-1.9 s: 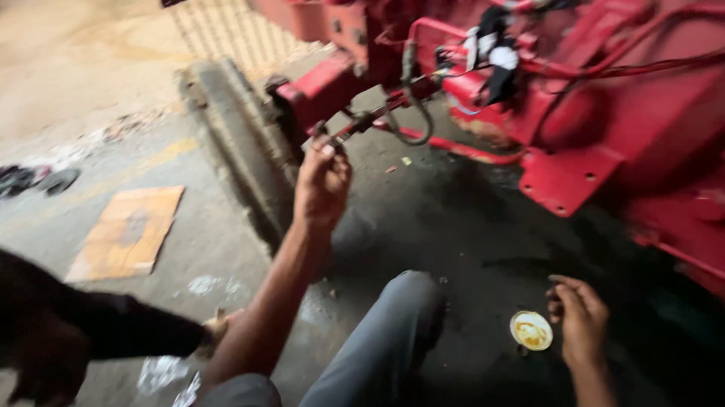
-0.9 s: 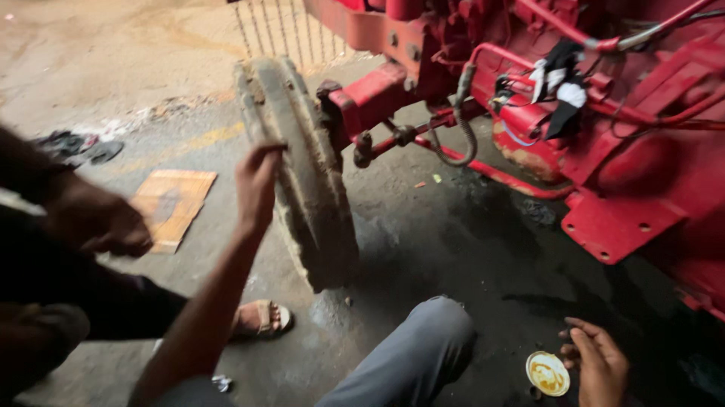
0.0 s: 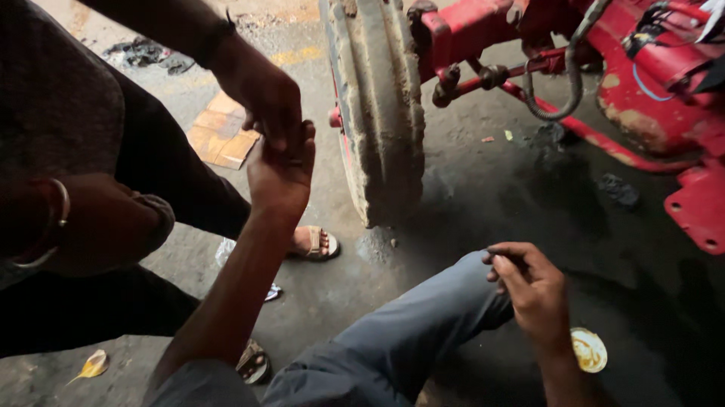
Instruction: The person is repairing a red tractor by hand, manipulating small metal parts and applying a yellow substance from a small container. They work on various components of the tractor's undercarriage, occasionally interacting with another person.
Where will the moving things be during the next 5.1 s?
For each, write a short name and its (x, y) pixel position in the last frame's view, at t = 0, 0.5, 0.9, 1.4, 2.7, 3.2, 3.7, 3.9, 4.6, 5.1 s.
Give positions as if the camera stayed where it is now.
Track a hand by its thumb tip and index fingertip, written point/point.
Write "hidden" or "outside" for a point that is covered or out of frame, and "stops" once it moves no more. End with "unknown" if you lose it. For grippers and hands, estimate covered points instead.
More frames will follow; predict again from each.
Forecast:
small silver metal pin: (487, 256) (472, 242) hidden hidden hidden hidden hidden hidden hidden hidden
short metal bolt: hidden hidden hidden hidden (295, 146) (281, 149) (304, 168) (313, 175) (345, 202) hidden
left hand: (268, 130)/(282, 116) (383, 177)/(395, 157) (432, 213)/(450, 208) (421, 201)/(438, 195) (288, 152)/(304, 138) (276, 146)/(289, 137) (276, 147)/(287, 135) (273, 148)/(286, 142) (335, 162)/(353, 153) (421, 174)/(439, 176)
right hand: (500, 261)/(493, 252) (480, 247)/(475, 238) (451, 236)/(450, 224) (432, 230)/(437, 215) (405, 209)/(400, 198) (406, 212)/(400, 201) (405, 212)/(399, 202) (401, 213)/(395, 205) (401, 207)/(395, 197) (416, 212)/(427, 193)

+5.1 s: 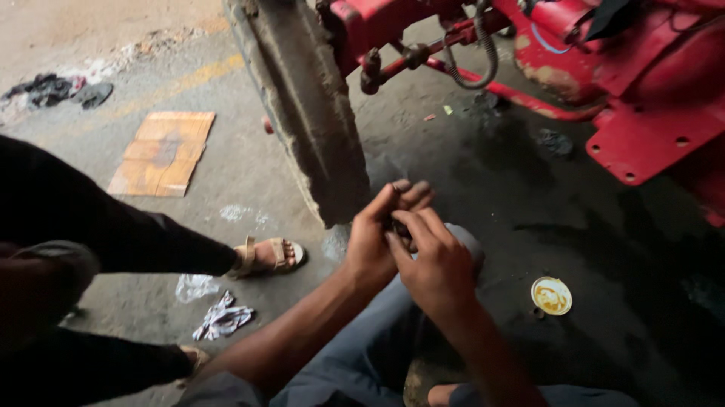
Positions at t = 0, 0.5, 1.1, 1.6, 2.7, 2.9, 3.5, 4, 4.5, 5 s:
small silver metal pin: hidden hidden hidden hidden (667, 278) (670, 280) (696, 294) hidden hidden hidden
short metal bolt: hidden hidden hidden hidden hidden (623, 260) (636, 273) (648, 284) (709, 230) hidden
left hand: (384, 188)/(404, 185) (416, 211)/(432, 209) (427, 218)/(442, 213) (492, 218)/(504, 220) (624, 268)/(658, 258) (616, 268)/(657, 253) (634, 268)/(657, 263) (631, 269)/(642, 269) (696, 236)/(715, 232) outside
right hand: (389, 234)/(396, 212) (420, 238)/(423, 222) (416, 184)/(393, 137) (539, 231)/(530, 221) (672, 289)/(678, 276) (679, 294)/(697, 278) (692, 309)/(712, 290) (687, 317)/(693, 310) (664, 317)/(665, 318) (649, 312)/(645, 310)

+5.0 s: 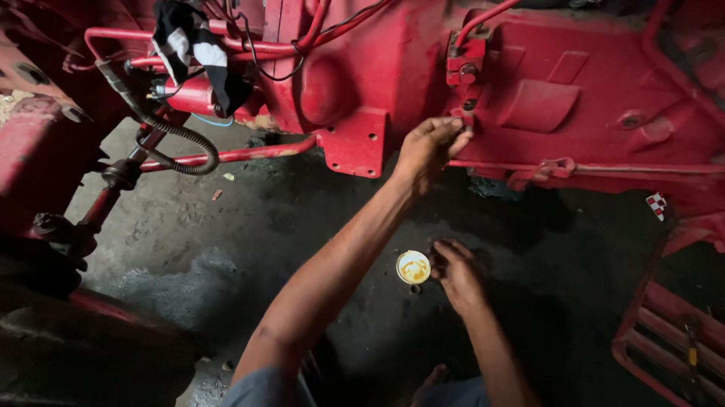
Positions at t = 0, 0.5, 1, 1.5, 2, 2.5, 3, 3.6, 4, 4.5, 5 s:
left hand: (451, 122)/(457, 121) (450, 103)/(455, 102) (456, 114)/(460, 103) (423, 220)/(427, 222) (377, 268)/(377, 266) (383, 254)/(379, 254) (391, 249)/(393, 247) (421, 236)/(431, 234) (442, 235)/(444, 239) (448, 230)/(454, 234) (454, 242)/(459, 243)
right hand: (438, 246)/(436, 246) (434, 246)/(430, 244) (434, 245)/(429, 241) (439, 248)/(437, 237) (449, 240)/(443, 233) (449, 243)/(442, 236) (449, 242)/(446, 235) (453, 239)/(452, 235) (447, 243)/(448, 238) (631, 241)/(616, 236) outside

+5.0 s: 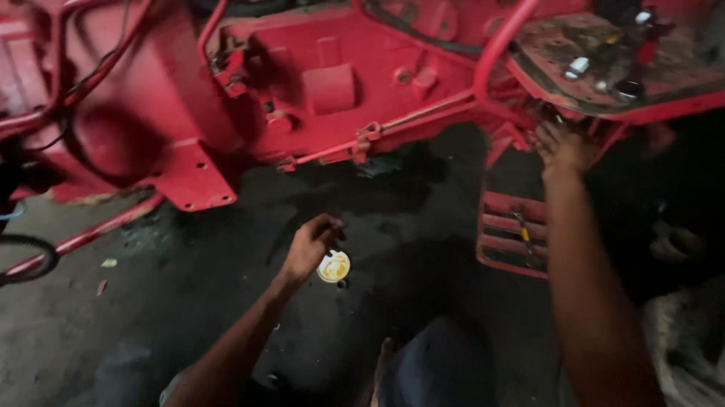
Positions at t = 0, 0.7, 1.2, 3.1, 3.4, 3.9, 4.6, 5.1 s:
small silver metal pin: hidden hidden hidden (335, 227) (332, 238) (572, 176) (566, 184) (524, 175)
left hand: (334, 229)/(341, 228) (364, 225)/(371, 216) (359, 211)/(365, 206) outside (237, 264)/(231, 244) (539, 163)/(544, 141) (563, 160)/(563, 151) (502, 184)/(500, 182)
right hand: (570, 124)/(561, 118) (347, 131)/(350, 123) (331, 128)/(333, 118) (342, 228)/(341, 223) (343, 230)/(341, 231) (567, 181)/(571, 180) (574, 190)/(566, 191) (531, 179)/(527, 178)

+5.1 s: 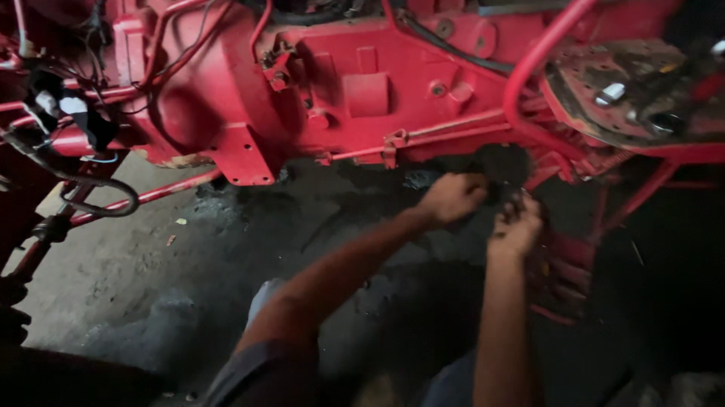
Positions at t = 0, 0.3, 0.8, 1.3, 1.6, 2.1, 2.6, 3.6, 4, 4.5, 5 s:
small silver metal pin: (523, 192) (513, 195) (497, 195) (479, 195) (468, 196) (505, 204) (509, 212) (508, 214) (509, 213) hidden hidden
left hand: (482, 192)/(484, 191) (440, 201)/(447, 194) outside outside/(8, 283) (344, 218)/(357, 214) (455, 153)/(462, 152) (451, 147)/(455, 143) (458, 147)/(464, 154) (464, 150)/(470, 155) stops
right hand: (530, 197)/(526, 195) (514, 198)/(512, 194) (461, 210)/(457, 189) (442, 196)/(446, 188) (474, 197)/(472, 193) (512, 214)/(508, 205) (519, 221)/(515, 213) (518, 220)/(514, 214) (519, 219)/(514, 213) (570, 186)/(574, 181) (607, 165)/(595, 159)

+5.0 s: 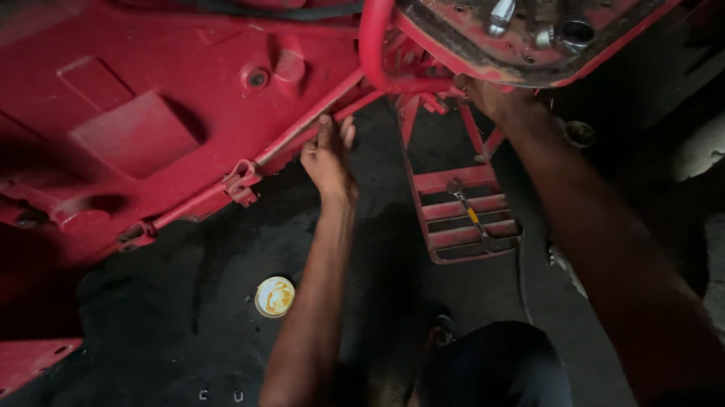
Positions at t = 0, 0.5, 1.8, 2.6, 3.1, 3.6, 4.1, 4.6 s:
right hand: (474, 60)/(458, 57) (458, 72)/(459, 42) (469, 61)/(458, 49) (460, 68)/(452, 51) (465, 23)/(465, 4) (472, 5)/outside (471, 4)/outside (456, 32)/(462, 9)

